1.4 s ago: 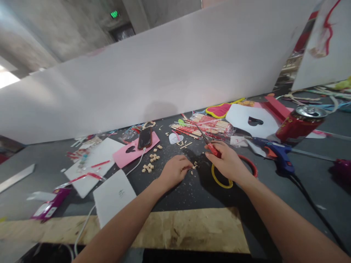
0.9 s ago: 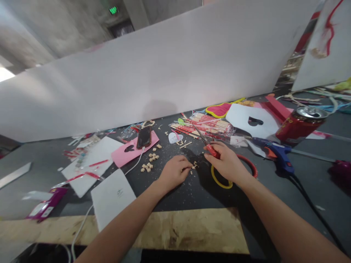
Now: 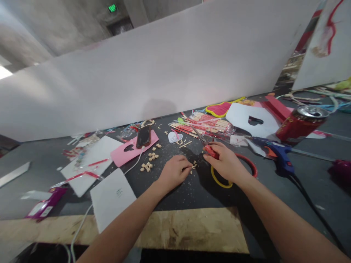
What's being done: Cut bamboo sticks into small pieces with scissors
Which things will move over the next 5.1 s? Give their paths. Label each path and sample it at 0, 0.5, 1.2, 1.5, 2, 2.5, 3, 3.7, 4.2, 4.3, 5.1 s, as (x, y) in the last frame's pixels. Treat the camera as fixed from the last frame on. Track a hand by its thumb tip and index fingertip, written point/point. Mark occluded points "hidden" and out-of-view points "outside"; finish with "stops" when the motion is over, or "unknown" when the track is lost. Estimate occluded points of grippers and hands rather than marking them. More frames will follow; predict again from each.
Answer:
small red-handled scissors: (207, 148) (208, 146) (196, 158) (195, 158) (193, 160) (194, 160) (198, 163) stops
short bamboo stick piece: (192, 167) (190, 162) (167, 146) (169, 147) (170, 149) (170, 148) (170, 150) (171, 151) (173, 152) stops
left hand: (191, 167)/(194, 167) (188, 162)/(191, 163) (165, 147)/(168, 148) (169, 149)/(171, 149) (169, 149)/(172, 151) (170, 149)/(172, 151) (170, 150)/(174, 152) (171, 151)/(174, 154) (174, 153)/(175, 158) stops
right hand: (206, 155)/(208, 157) (207, 154)/(207, 154) (200, 168)/(196, 166) (199, 168)/(196, 166) (197, 171)/(195, 169) (197, 172)/(197, 169) (200, 167)/(197, 155) (206, 167)/(197, 154) (209, 169)/(198, 156) stops

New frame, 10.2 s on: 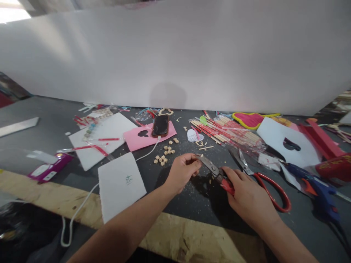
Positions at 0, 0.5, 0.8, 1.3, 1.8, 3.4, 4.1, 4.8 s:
small red-handled scissors: (220, 177) (222, 179) (221, 181) (224, 170) (224, 171) (235, 167) (244, 169) (237, 166)
short bamboo stick piece: (200, 156) (200, 159) (200, 160) (202, 161) (191, 151) hidden hidden hidden
left hand: (203, 161)/(203, 163) (203, 164)/(204, 166) (205, 163)/(204, 167) (205, 161)/(205, 165) (204, 153)/(202, 154) (193, 117)/(190, 120) (210, 171)/(213, 173) (201, 158)/(205, 157)
right hand: (234, 187)/(224, 169) (234, 186)/(221, 166) (235, 189)/(223, 173) (232, 176)/(230, 164) (230, 177)/(227, 166) (239, 175)/(244, 179) (238, 169)/(250, 178) (234, 172)/(240, 179)

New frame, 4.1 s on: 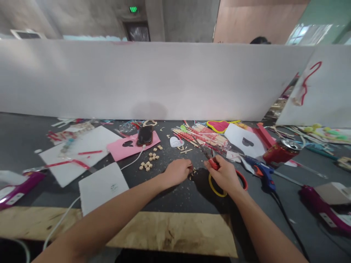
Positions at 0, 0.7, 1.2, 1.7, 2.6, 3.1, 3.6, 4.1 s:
small red-handled scissors: (211, 161) (207, 160) (205, 163) (205, 162) (203, 166) stops
left hand: (189, 169)/(191, 170) (178, 156)/(183, 156) (178, 158)/(180, 161) (184, 172)/(186, 174) stops
right hand: (207, 162)/(216, 168) (204, 165)/(210, 170) (202, 168)/(204, 168) (203, 165)/(209, 170) (203, 168)/(206, 171) (203, 169)/(205, 172) stops

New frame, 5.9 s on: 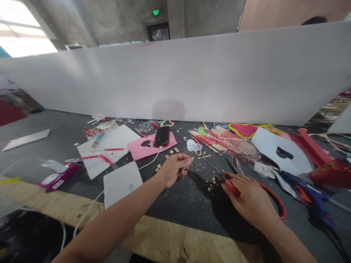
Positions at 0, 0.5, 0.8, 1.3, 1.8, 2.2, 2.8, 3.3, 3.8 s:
small red-handled scissors: (224, 179) (225, 177) (225, 177) (223, 179) (217, 179) (217, 179) (216, 180) (217, 183) (216, 187)
short bamboo stick piece: (191, 159) (186, 143) (183, 152) (191, 163) (192, 160) (193, 160) (195, 162) (196, 163) (196, 165)
left hand: (193, 160)/(191, 161) (189, 143)/(187, 145) (185, 150)/(183, 152) (193, 159)/(191, 162) (192, 160)/(192, 163) (194, 162)/(193, 165) (196, 163)/(193, 167) (197, 164)/(195, 167) (198, 167)/(196, 169)
right hand: (226, 185)/(229, 191) (225, 183)/(227, 188) (225, 183)/(229, 189) (224, 186)/(229, 195) (220, 189)/(221, 190) (219, 189)/(220, 188) (218, 191)/(219, 189) (219, 189)/(219, 171) (223, 193)/(218, 178)

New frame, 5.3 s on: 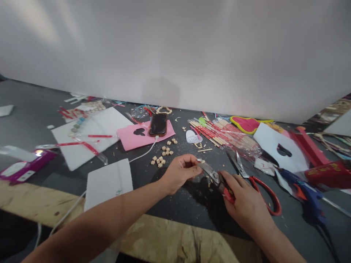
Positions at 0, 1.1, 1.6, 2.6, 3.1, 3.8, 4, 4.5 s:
left hand: (204, 168)/(199, 168) (204, 166)/(199, 168) (205, 168)/(200, 172) (205, 168)/(200, 172) (206, 170)/(203, 173) (205, 166)/(200, 169) (202, 160)/(199, 164) (200, 144)/(197, 145)

